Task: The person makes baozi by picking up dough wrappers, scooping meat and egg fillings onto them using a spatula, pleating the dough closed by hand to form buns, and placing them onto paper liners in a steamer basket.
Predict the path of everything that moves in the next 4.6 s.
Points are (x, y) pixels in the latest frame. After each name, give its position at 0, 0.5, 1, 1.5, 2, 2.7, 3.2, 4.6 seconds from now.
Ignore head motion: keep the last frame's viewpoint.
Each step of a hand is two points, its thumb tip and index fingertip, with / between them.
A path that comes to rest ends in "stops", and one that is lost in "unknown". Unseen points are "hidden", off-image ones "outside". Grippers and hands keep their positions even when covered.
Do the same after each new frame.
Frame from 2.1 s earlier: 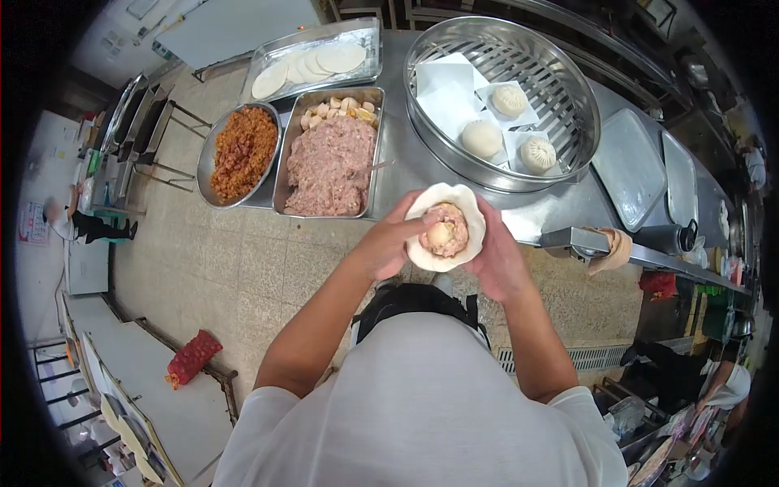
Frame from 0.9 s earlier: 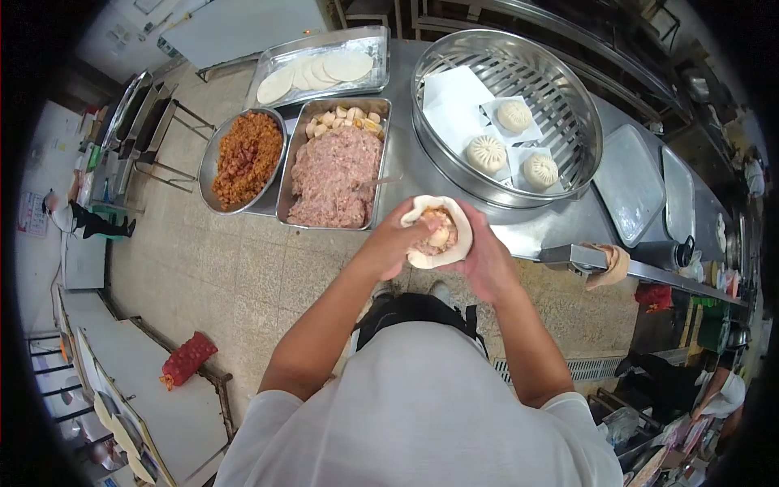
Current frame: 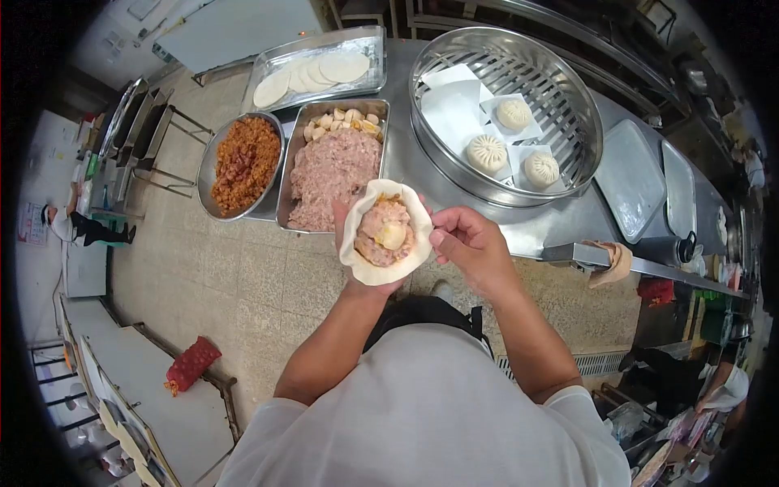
hand-pleated baozi with meat and egg filling: (386, 231) (376, 237) (381, 242) (386, 245) (392, 245) (396, 243) (400, 244) (404, 252)
left hand: (330, 206)/(395, 190) (314, 204)/(383, 189) (321, 201)/(389, 189) (330, 204)/(388, 193) (331, 206)/(393, 195) (335, 199)/(404, 191) (324, 202)/(407, 192) (323, 205)/(419, 211)
right hand: (433, 234)/(432, 225) (426, 228)/(438, 235) (425, 230)/(434, 224) (439, 229)/(452, 233) (440, 232)/(449, 230) (442, 224)/(449, 222) (449, 230)/(456, 229) (446, 235)/(457, 233)

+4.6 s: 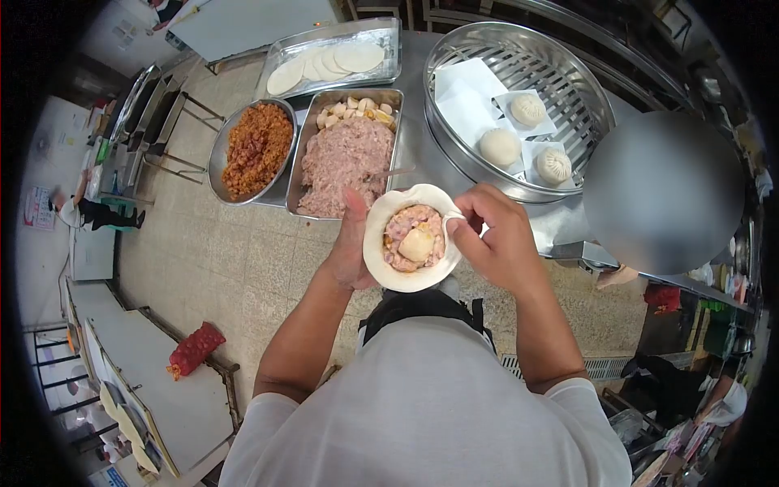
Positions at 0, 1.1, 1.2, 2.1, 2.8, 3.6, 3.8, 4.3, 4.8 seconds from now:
hand-pleated baozi with meat and egg filling: (413, 237) (416, 227) (416, 222) (418, 225) (424, 226) (418, 222) (412, 222) (415, 229) (411, 230)
left hand: (333, 187)/(429, 198) (367, 199)/(432, 192) (371, 205)/(428, 202) (407, 210)/(430, 192) (425, 220)/(436, 200) (352, 195)/(423, 184) (347, 192)/(430, 189) (350, 198)/(425, 191) (345, 206)/(424, 189)
right hand: (455, 222)/(466, 221) (459, 218)/(465, 213) (459, 222)/(466, 217) (455, 214)/(462, 209) (451, 223)/(457, 218) (450, 214)/(457, 212) (444, 212)/(449, 203) (447, 217)/(454, 209) (451, 212)/(458, 206)

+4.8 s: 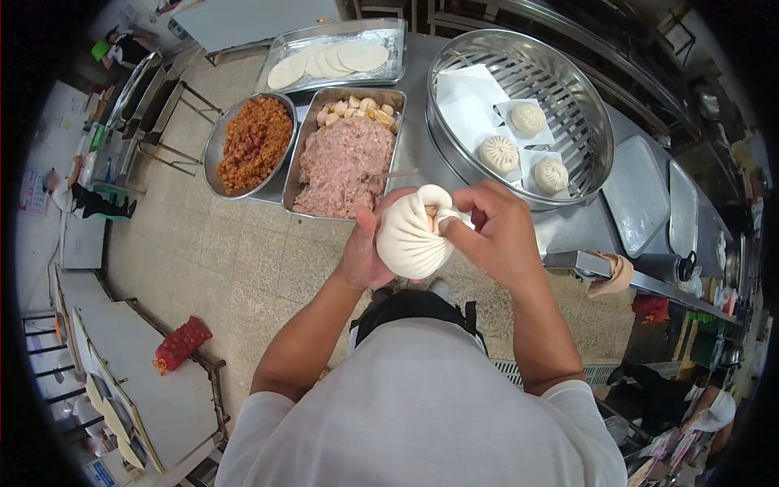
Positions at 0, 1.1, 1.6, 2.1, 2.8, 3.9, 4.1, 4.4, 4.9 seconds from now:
hand-pleated baozi with meat and egg filling: (415, 234) (414, 217) (414, 216) (417, 215) (411, 228) (394, 227) (391, 225) (386, 226) (392, 234)
left hand: (350, 207)/(428, 194) (344, 182)/(435, 189) (336, 184)/(428, 193) (333, 180)/(425, 188) (334, 186)/(422, 188) (344, 172)/(410, 193) (337, 171)/(411, 189) (326, 182)/(400, 186) (337, 187)/(421, 194)
right hand: (456, 218)/(463, 212) (454, 208)/(457, 205) (451, 215)/(457, 214) (451, 215)/(457, 212) (440, 223)/(442, 205) (428, 229)/(433, 221) (423, 230)/(428, 222) (418, 250)/(419, 231) (422, 248)/(419, 237)

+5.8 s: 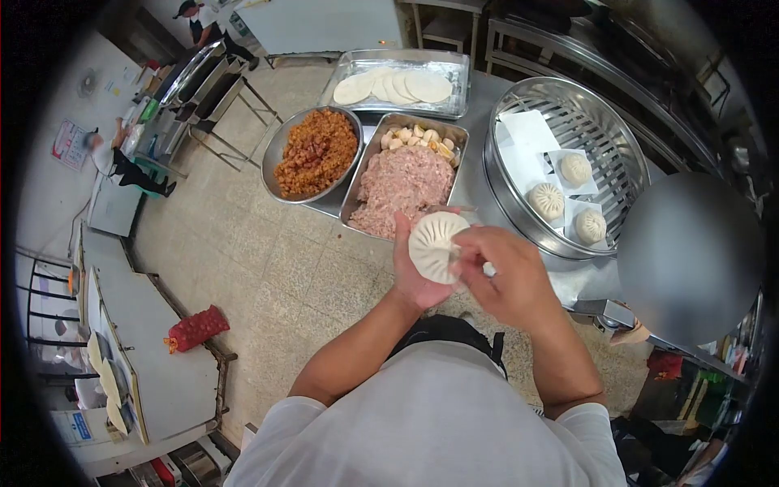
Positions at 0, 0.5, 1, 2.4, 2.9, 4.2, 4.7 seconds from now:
hand-pleated baozi with meat and egg filling: (439, 247) (434, 246) (426, 253) (429, 254) (420, 248) (389, 204) (382, 202)
left hand: (393, 213)/(457, 206) (388, 206)/(454, 206) (390, 209)/(453, 216) (392, 205)/(462, 215) (384, 203)/(450, 209) (358, 167)/(414, 175) (355, 162)/(413, 174)
right hand: (463, 267)/(467, 250) (447, 263)/(448, 244) (446, 275)/(441, 261) (445, 285)/(437, 267) (437, 275)/(434, 255) (398, 217)/(402, 199) (394, 209)/(404, 201)

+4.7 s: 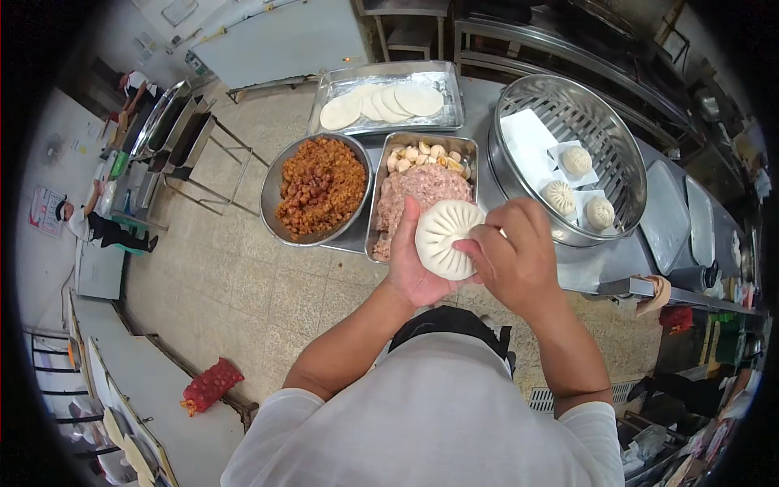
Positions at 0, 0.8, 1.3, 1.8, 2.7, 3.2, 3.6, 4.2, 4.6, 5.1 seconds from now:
hand-pleated baozi with meat and egg filling: (450, 239) (517, 249) (514, 214) (486, 226) (614, 198) (609, 204) stops
left hand: (401, 197)/(471, 204) (467, 211)/(529, 212) (462, 201)/(501, 182) (433, 190)/(483, 189) (519, 165)/(514, 148) (528, 152)/(520, 141) (525, 150)/(519, 134) (517, 142)/(512, 135) (526, 149)/(522, 138) (519, 141)/(517, 137)
right hand: (471, 246)/(485, 238) (533, 255)/(536, 242) (561, 182)/(513, 172) (476, 263)/(486, 196) (638, 191)/(609, 181) (630, 197)/(605, 189) (622, 197)/(600, 190) stops

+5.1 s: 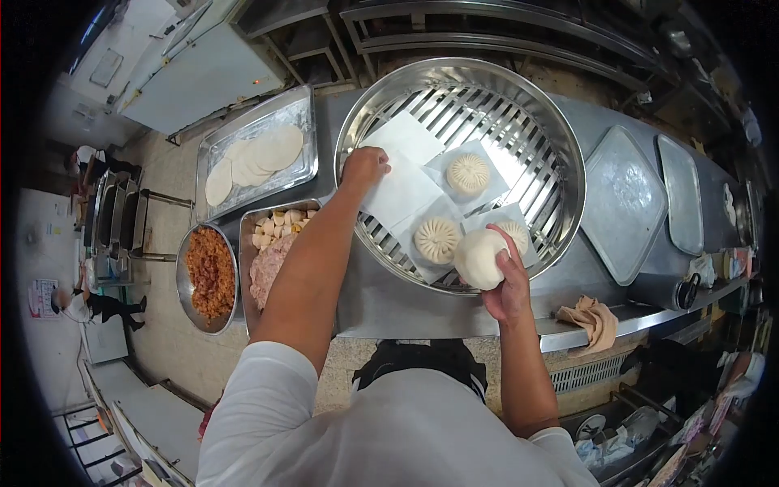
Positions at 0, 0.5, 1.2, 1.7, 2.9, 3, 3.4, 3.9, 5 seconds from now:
hand-pleated baozi with meat and egg filling: (482, 258) (483, 257) (480, 242) (497, 199) (534, 177) (531, 182) (537, 181) (529, 190) (342, 291)
white square paper liner: (400, 197) (400, 197) (399, 186) (436, 166) (529, 187) (527, 190) stops
left hand: (388, 168)/(386, 161) (393, 169)/(386, 161) (382, 154)/(381, 151) (415, 134)/(421, 130) (513, 152)/(525, 155) (507, 151)/(505, 151) (477, 141)/(488, 146) (457, 173)/(482, 171) (182, 373)/(189, 349)
right hand: (505, 250)/(490, 226) (504, 248)/(489, 225) (496, 234)/(486, 214) (490, 208)/(505, 166) (526, 189)/(533, 159) (523, 196)/(530, 167) (533, 201)/(538, 156) (535, 209)/(529, 170) (237, 182)/(243, 176)

